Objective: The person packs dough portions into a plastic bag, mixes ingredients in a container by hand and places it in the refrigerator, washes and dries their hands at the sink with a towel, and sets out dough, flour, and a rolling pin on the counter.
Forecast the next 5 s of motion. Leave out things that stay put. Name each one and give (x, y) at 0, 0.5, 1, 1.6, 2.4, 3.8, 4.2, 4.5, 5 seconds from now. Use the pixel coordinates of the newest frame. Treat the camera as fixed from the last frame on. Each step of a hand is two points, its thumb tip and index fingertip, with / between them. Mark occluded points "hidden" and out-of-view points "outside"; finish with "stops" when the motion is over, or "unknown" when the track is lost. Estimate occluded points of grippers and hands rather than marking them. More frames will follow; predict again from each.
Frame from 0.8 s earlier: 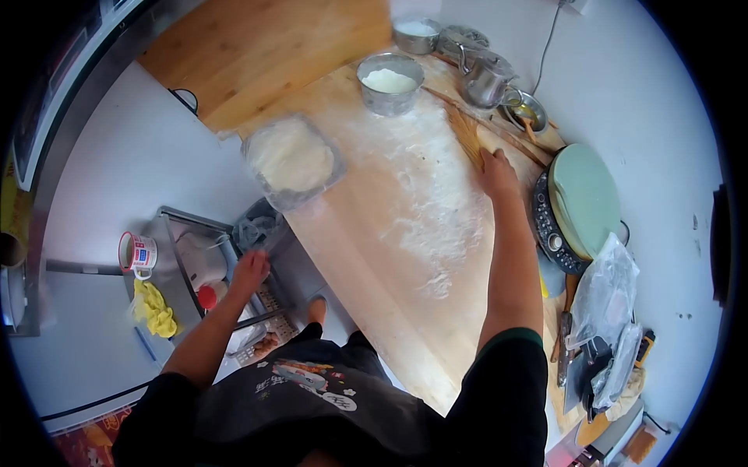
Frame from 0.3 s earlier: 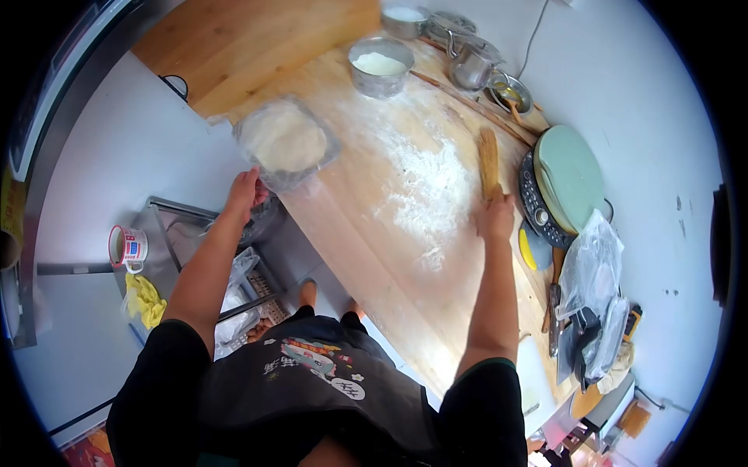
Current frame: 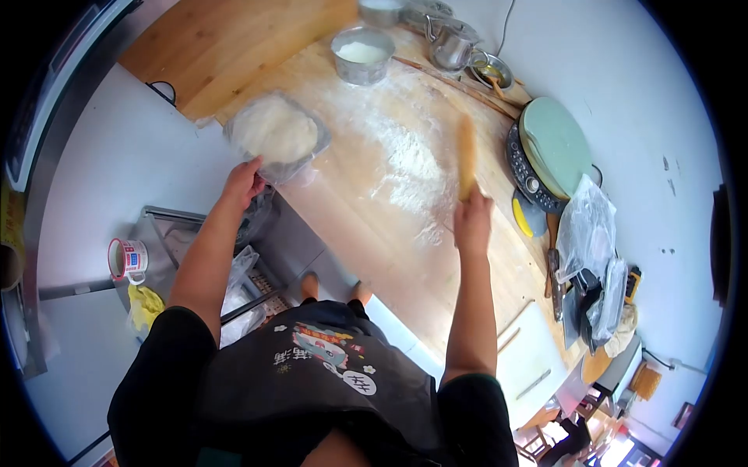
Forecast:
straw hand brush: (466, 163) (419, 182) (415, 157) (430, 312) (328, 185) (446, 113) (416, 70) (387, 94) (354, 86)
plastic-covered dough container: (277, 135) (275, 137) (262, 145) (249, 166) (203, 177) (269, 126) stops
round metal flour sieve: (362, 55) (362, 55) (362, 55) (362, 55) (362, 55) (362, 55) (364, 53) (341, 46) (300, 47)
left hand: (259, 157)/(261, 163) (255, 162)/(258, 159) (235, 166)/(240, 157) (210, 186)/(219, 172) (175, 207)/(178, 193) (252, 93)/(240, 102) (341, 54)/(336, 68) (314, 44)/(316, 52) (271, 51)/(275, 57)
right hand: (462, 206)/(474, 183) (396, 212)/(425, 200) (401, 186)/(421, 175) (394, 320)/(430, 322) (353, 229)/(346, 200) (457, 144)/(462, 131) (435, 95)/(436, 86) (423, 105)/(412, 94) (394, 90)/(381, 82)

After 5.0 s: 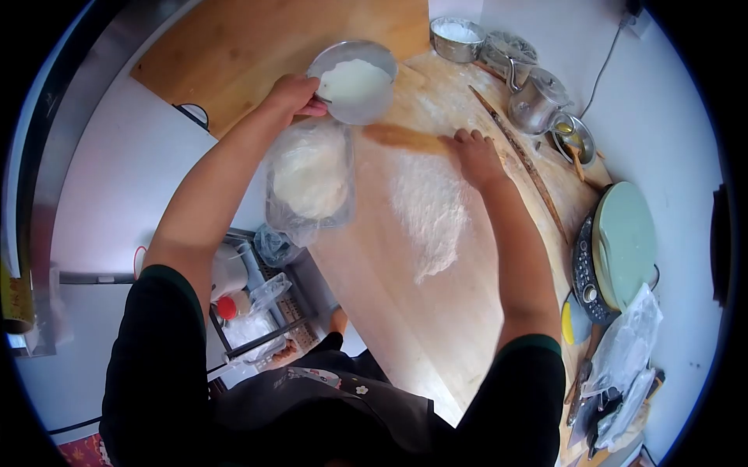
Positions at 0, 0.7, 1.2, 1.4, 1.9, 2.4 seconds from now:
straw hand brush: (415, 140) (470, 211) (442, 233) (445, 219) (461, 212) (409, 220)
round metal flour sieve: (353, 83) (395, 103) stops
left hand: (317, 85)/(323, 92) (359, 104)/(359, 112) (245, 208)/(258, 211) (237, 230)/(246, 231) (245, 255)/(251, 255) (245, 270)/(250, 271)
right hand: (462, 154)/(447, 140) (493, 262)/(497, 234) (398, 258)/(444, 251) (409, 251)/(455, 236) (434, 251)/(466, 228) (464, 251)/(446, 227)

